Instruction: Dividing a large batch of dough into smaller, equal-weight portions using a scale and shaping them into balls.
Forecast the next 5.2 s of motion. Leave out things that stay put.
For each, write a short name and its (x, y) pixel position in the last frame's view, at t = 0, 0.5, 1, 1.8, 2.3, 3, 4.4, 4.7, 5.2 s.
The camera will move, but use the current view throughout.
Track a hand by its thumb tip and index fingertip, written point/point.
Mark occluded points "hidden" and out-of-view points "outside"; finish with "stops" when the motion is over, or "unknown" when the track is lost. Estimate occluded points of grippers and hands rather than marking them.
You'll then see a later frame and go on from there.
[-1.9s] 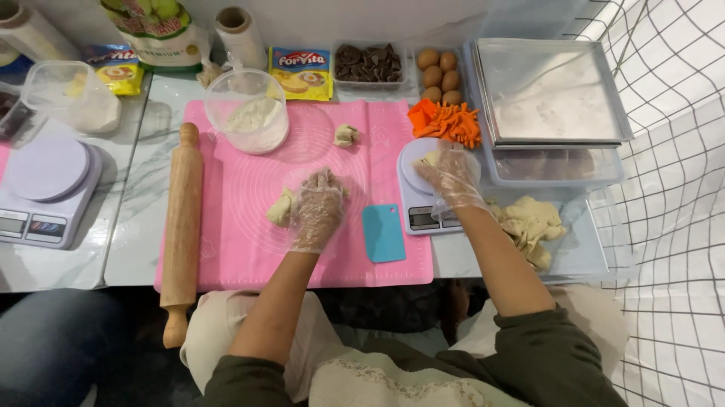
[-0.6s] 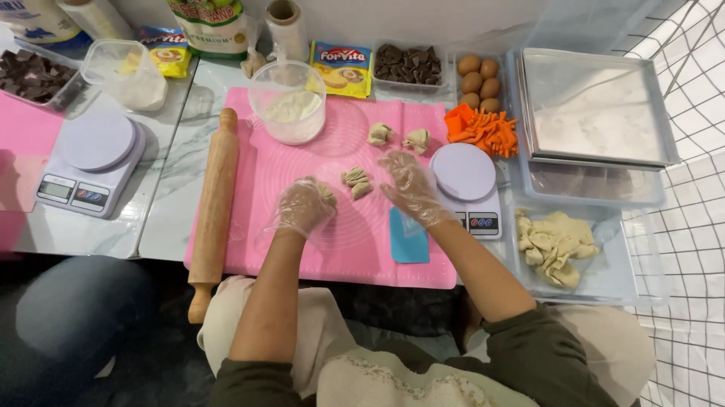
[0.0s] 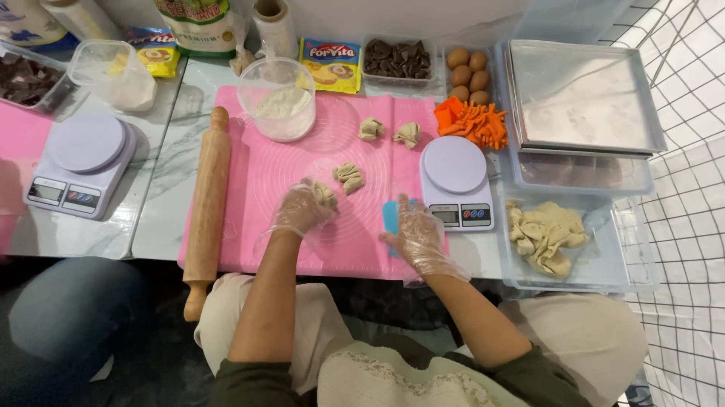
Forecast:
blue plastic dough scraper: (393, 224) (388, 222) (385, 221) (398, 229) (398, 229) (387, 217) (354, 165) stops
layered clump of dough: (349, 177) (349, 177) (358, 176) (382, 199) (423, 167) (461, 158) stops
larger pale dough lump: (324, 194) (320, 193) (316, 193) (310, 194) (324, 190) (342, 183) (356, 195) stops
left hand: (334, 207)/(318, 198) (337, 200)/(307, 168) (350, 184)/(346, 181) (386, 212)/(377, 198) (346, 203)/(331, 172) (354, 191)/(342, 193) (356, 199)/(351, 190) (371, 211)/(355, 200) (368, 224)/(351, 195)
right hand: (376, 236)/(403, 197) (379, 242)/(401, 198) (379, 244)/(396, 200) (378, 205)/(380, 188) (414, 174)/(420, 165) (381, 239)/(401, 207) (358, 174)/(358, 149) (358, 179)/(353, 144) (353, 183)/(357, 155)

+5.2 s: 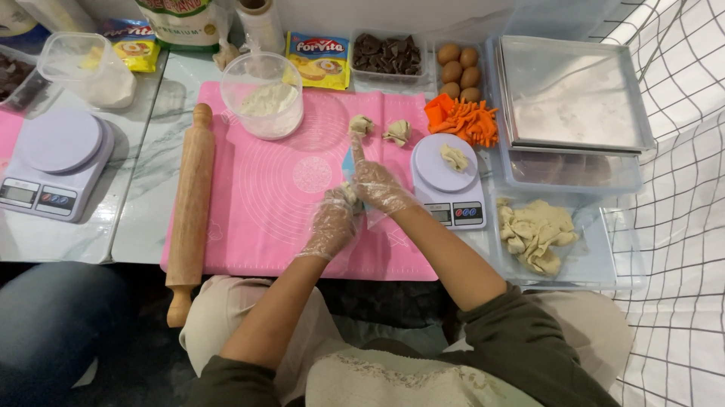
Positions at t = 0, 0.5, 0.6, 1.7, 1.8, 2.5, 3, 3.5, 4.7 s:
blue plastic dough scraper: (350, 170) (351, 170) (351, 170) (385, 184) (379, 182) (366, 180) (385, 183) stops
larger pale dough lump: (349, 194) hidden hidden (347, 191) (347, 190) (324, 198) (325, 192) (325, 192) (333, 191)
small dough scrap: hidden hidden hidden hidden hidden hidden (351, 188) (363, 175) hidden
left hand: (362, 224)/(345, 194) (363, 220)/(344, 189) (364, 221)/(343, 189) (356, 196)/(341, 186) (356, 197)/(338, 187) (339, 202)/(325, 197) (333, 201)/(318, 193) (327, 203)/(320, 194) (341, 204)/(329, 193)
right hand: (346, 184)/(350, 154) (340, 187)/(345, 161) (344, 182)/(351, 150) (377, 174)/(394, 150) (372, 171)/(386, 149) (357, 168)/(370, 144) (347, 192)/(354, 169) (360, 176)/(357, 168) (505, 186)/(507, 176)

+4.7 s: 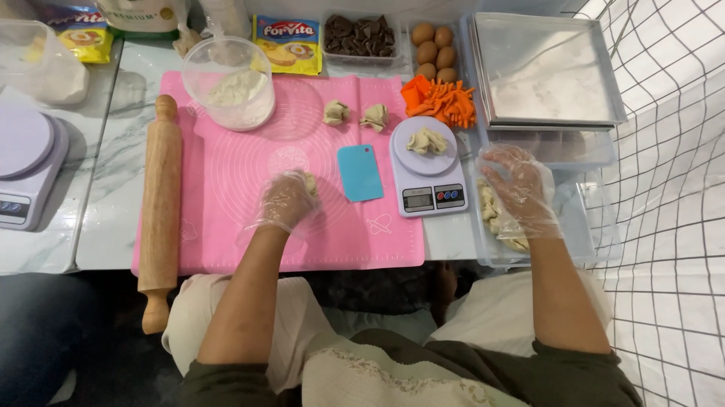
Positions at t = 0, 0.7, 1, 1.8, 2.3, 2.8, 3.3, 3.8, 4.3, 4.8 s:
blue plastic dough scraper: (360, 173) (360, 173) (360, 173) (346, 172) (363, 155) (338, 171) (324, 172) (340, 184) (349, 184) (349, 184)
larger pale dough lump: (307, 183) (289, 174) (291, 174) (284, 182) stops
small dough scrap: hidden hidden hidden (337, 189) (350, 183) (334, 191) (331, 184) (327, 175) hidden hidden
left hand: (316, 197)/(303, 186) (297, 179)/(285, 173) (299, 184)/(285, 165) (349, 199)/(330, 185) (353, 183)/(348, 181) (336, 197)/(329, 186) (333, 199)/(328, 192) (331, 181)/(324, 177) (326, 164)/(321, 155) (291, 171)/(278, 161)
right hand: (480, 169)/(481, 158) (418, 149)/(418, 135) (418, 154)/(417, 143) (351, 172)/(356, 160) (360, 159)/(371, 144) (339, 174)/(344, 151) (313, 172)/(332, 174) (326, 197)/(330, 157) (417, 147)/(413, 142) (470, 150)/(469, 142)

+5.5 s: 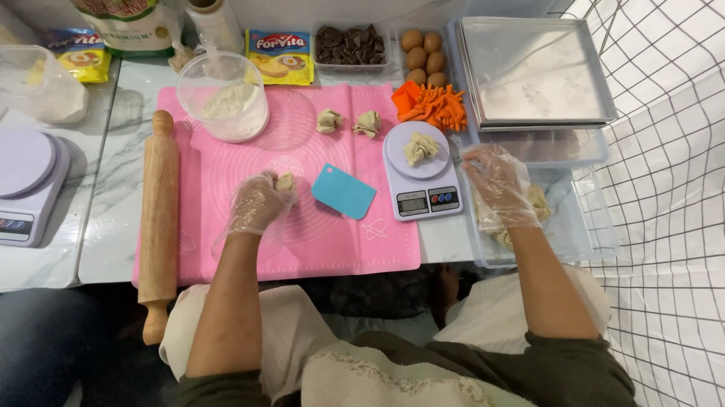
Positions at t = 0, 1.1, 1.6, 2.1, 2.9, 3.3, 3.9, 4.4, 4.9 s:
blue plastic dough scraper: (343, 191) (362, 165) (350, 174) (342, 177) (358, 173) (343, 187) (348, 192) stops
left hand: (297, 198)/(282, 185) (345, 194)/(331, 194) (345, 198)/(339, 191) (343, 201)/(337, 196) (346, 199)/(343, 197) (339, 187)/(339, 184) (314, 171)/(318, 166) (268, 168)/(270, 164) (267, 169)/(267, 166)
right hand: (461, 165)/(461, 159) (363, 173)/(375, 151) (351, 190)/(354, 156) (342, 180)/(347, 143) (354, 176)/(362, 148) (334, 189)/(331, 176) (425, 149)/(425, 145) (465, 139)/(465, 135) (441, 139)/(442, 131)

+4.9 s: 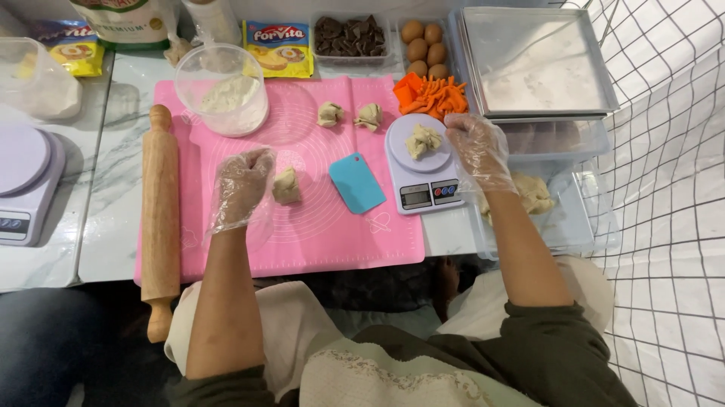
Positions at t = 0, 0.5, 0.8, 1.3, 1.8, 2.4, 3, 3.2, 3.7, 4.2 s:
layered clump of dough: (424, 141) (416, 142) (416, 121) (367, 108) (355, 92) (351, 90) (292, 122) (287, 132) (285, 130) (283, 127)
left hand: (270, 163)/(269, 160) (270, 163)/(268, 160) (272, 159)/(271, 156) (261, 154)/(262, 151) (265, 153)/(263, 150) (263, 155)/(262, 155) (253, 148)/(253, 145) (252, 148)/(252, 147) (253, 161)/(253, 164) (287, 190)/(276, 174)
right hand: (445, 130)/(446, 123) (409, 147)/(414, 126) (411, 125)/(407, 105) (372, 100)/(367, 94) (351, 105)/(349, 93) (344, 96)/(346, 94) (290, 140)/(285, 118) (281, 137)/(290, 119) (280, 122)/(288, 121) (324, 161)/(334, 136)

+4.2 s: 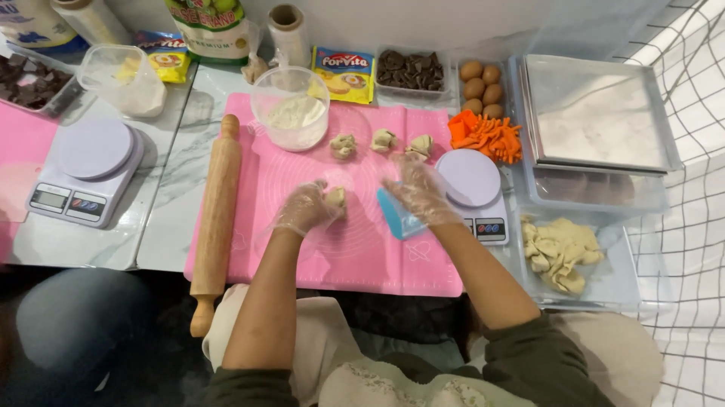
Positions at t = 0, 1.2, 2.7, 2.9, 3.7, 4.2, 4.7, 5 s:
blue plastic dough scraper: (398, 214) (385, 199) hidden hidden hidden hidden (422, 194) (410, 220)
larger pale dough lump: (334, 201) (368, 212) hidden hidden hidden hidden (367, 211) (338, 194)
left hand: (338, 207)/(328, 190) (373, 219)/(368, 213) (368, 213)/(365, 212) (366, 211)/(363, 209) (358, 229)/(346, 213) (374, 221)/(366, 209) (372, 234)/(366, 205) (347, 200)/(340, 197)
right hand: (378, 184)/(389, 161) (378, 209)/(393, 166) (362, 200)/(362, 193) (359, 213)/(362, 182) (358, 213)/(364, 172) (363, 211)/(364, 181) (414, 191)/(433, 158) (420, 220)/(437, 188)

